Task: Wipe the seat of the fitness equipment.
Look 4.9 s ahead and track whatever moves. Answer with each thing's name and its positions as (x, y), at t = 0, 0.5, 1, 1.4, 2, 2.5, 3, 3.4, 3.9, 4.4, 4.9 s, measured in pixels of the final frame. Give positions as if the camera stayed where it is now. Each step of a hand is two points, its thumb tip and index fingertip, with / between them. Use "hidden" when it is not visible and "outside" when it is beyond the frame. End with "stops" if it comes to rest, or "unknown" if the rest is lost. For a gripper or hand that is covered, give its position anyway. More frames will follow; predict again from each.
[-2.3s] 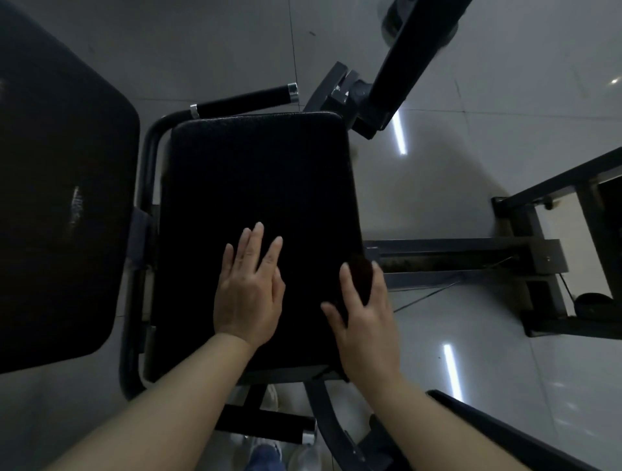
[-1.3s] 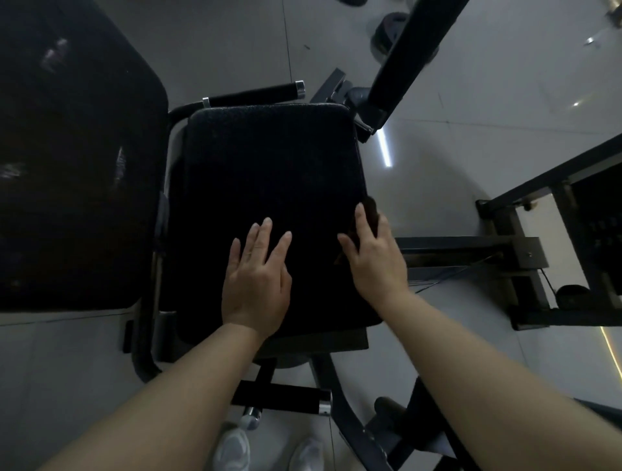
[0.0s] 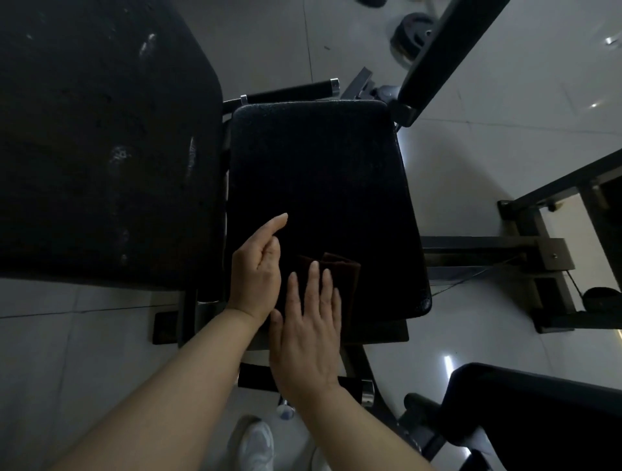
dark brown cleaning cloth: (330, 282) (312, 274) (257, 266) (256, 235) (256, 194) (275, 167) hidden hidden hidden hidden hidden
left hand: (273, 237)/(287, 213) (358, 310)/(343, 262) (272, 271)/(250, 244) (246, 199)/(220, 181) (277, 193)/(240, 171) (281, 202)/(278, 150) unknown
right hand: (278, 305)/(293, 275) (354, 227)/(354, 199) (353, 227)/(354, 198) (344, 232)/(354, 201) (344, 230)/(351, 204) (332, 190)/(335, 172) unknown

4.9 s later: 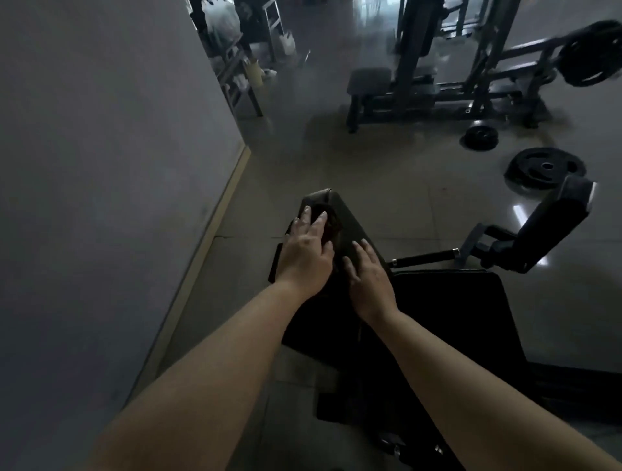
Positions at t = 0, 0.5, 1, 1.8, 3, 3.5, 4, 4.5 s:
dark brown cleaning cloth: (321, 225) (323, 227) (313, 274) (313, 272) (331, 203) (325, 240) (317, 281) (338, 210)
left hand: (328, 245)/(321, 213) (330, 233)/(317, 202) (326, 291)/(316, 248) (328, 295)/(319, 250) (345, 222)/(349, 196) (336, 259)/(344, 228) (323, 318)/(337, 285) (349, 231)/(358, 206)
right hand: (343, 259)/(351, 241) (336, 277)/(345, 253) (336, 278)/(344, 254) (337, 280)/(344, 254) (343, 286)/(352, 262) (345, 290)/(353, 264) (347, 293)/(351, 266) (356, 290)/(354, 267)

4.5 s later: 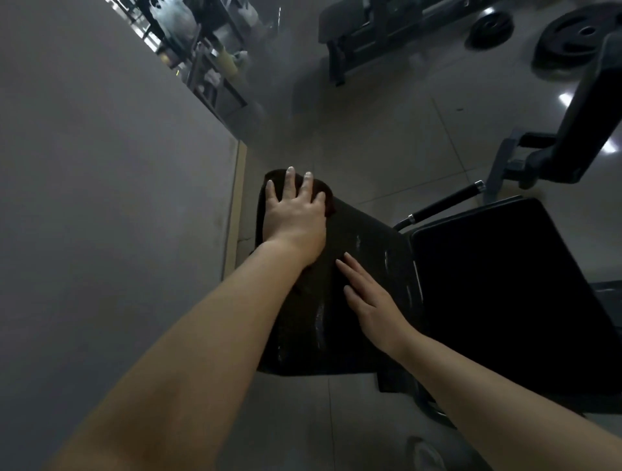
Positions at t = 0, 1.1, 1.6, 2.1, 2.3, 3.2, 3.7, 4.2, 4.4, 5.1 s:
dark brown cleaning cloth: (299, 196) (313, 274) (311, 293) (319, 245) (322, 269) (325, 210) (342, 250) (360, 326) (357, 259) (358, 238)
left hand: (319, 215)/(322, 182) (336, 285)/(350, 246) (336, 332)/(353, 284) (341, 287)/(354, 249) (343, 283)/(358, 250) (343, 236)/(347, 207) (325, 266)/(322, 239) (319, 285)/(322, 277) (322, 287)/(326, 279) (335, 301)/(335, 280)
right hand: (343, 283)/(336, 256) (348, 313)/(369, 278) (348, 316)/(369, 277) (348, 314)/(367, 278) (348, 315)/(368, 278) (376, 317)/(377, 280) (322, 244)/(332, 220) (333, 351)/(336, 305) (334, 263)/(342, 232) (322, 224)/(334, 200)

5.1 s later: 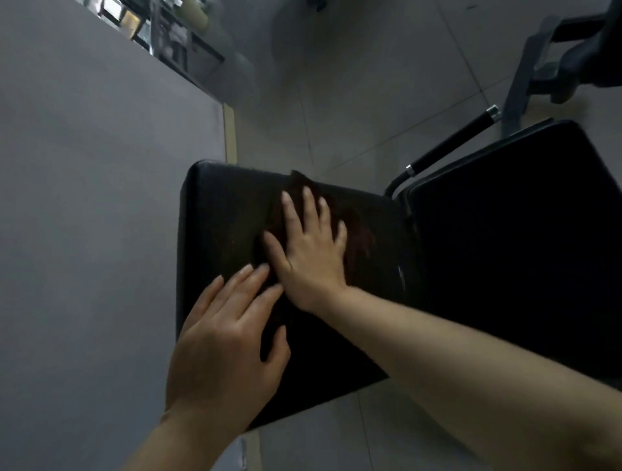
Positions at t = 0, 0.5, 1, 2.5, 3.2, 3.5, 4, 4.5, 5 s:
dark brown cleaning cloth: (319, 228) (374, 331) (329, 208) (397, 313) (400, 312) (386, 224) (426, 318) (407, 249) (408, 260)
left hand: (280, 330)/(284, 297) (300, 335)/(307, 319) (304, 314)/(313, 304) (322, 286)/(330, 270) (328, 282)/(337, 266) (334, 279)/(340, 266) (347, 280)/(354, 269) (349, 282)/(355, 272) (350, 288)/(358, 275)
right hand: (264, 221)/(282, 183) (329, 367)/(333, 311) (296, 204)/(302, 170) (362, 329)/(362, 287) (364, 334)/(365, 288) (361, 216)/(366, 190) (406, 339)/(408, 304) (400, 251)/(406, 225) (400, 260)/(413, 236)

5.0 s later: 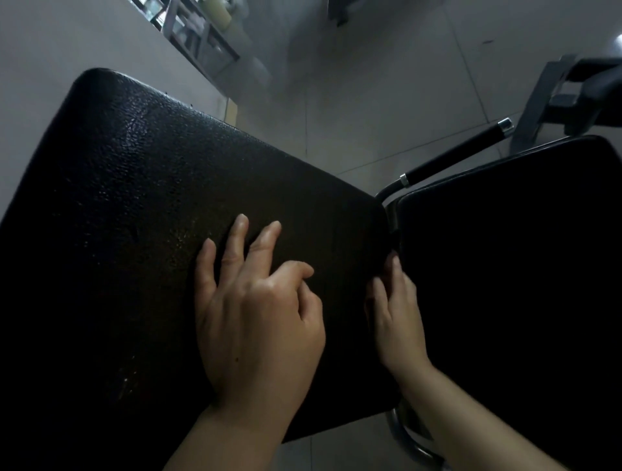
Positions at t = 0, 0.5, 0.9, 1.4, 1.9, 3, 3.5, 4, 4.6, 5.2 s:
dark brown cleaning cloth: (385, 272) (316, 175) (206, 112) (240, 160) (133, 136) (108, 196) (32, 403) (197, 380) (282, 393) (378, 352)
left hand: (298, 290)/(311, 274) (265, 277)/(289, 265) (167, 157)/(184, 98) (278, 156)/(240, 113) (148, 133)/(61, 46) (94, 164)/(26, 104) (17, 437)/(41, 330) (252, 426)/(271, 356) (250, 294)/(254, 213) (290, 289)/(269, 214)
right hand: (374, 270)/(395, 244) (290, 149)/(295, 143) (224, 58)/(202, 77) (287, 232)/(298, 211) (258, 265)/(299, 227) (261, 265)/(303, 227) (269, 260)/(304, 226) (350, 246)/(336, 229) (190, 447)/(233, 350) (379, 362)/(389, 323)

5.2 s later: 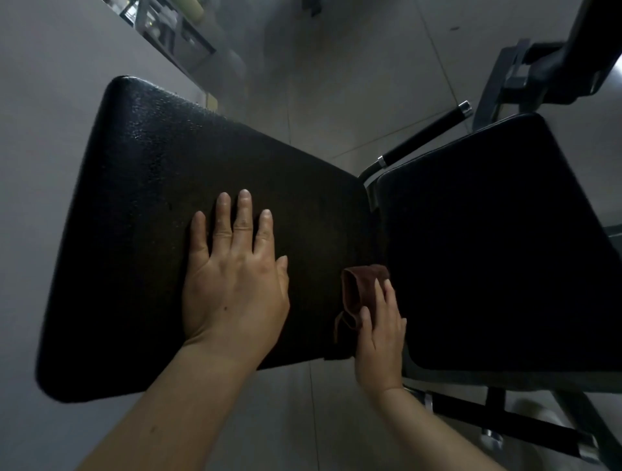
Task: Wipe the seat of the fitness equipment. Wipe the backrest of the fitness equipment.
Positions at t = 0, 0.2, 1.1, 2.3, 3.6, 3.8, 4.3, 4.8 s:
dark brown cleaning cloth: (363, 299) (367, 293) (355, 183) hidden hidden hidden hidden hidden
left hand: (290, 244)/(269, 188) (311, 245)/(294, 191) (307, 257)/(291, 212) unknown
right hand: (364, 306)/(371, 276) (363, 289)/(377, 262) (349, 183)/(355, 174) unknown

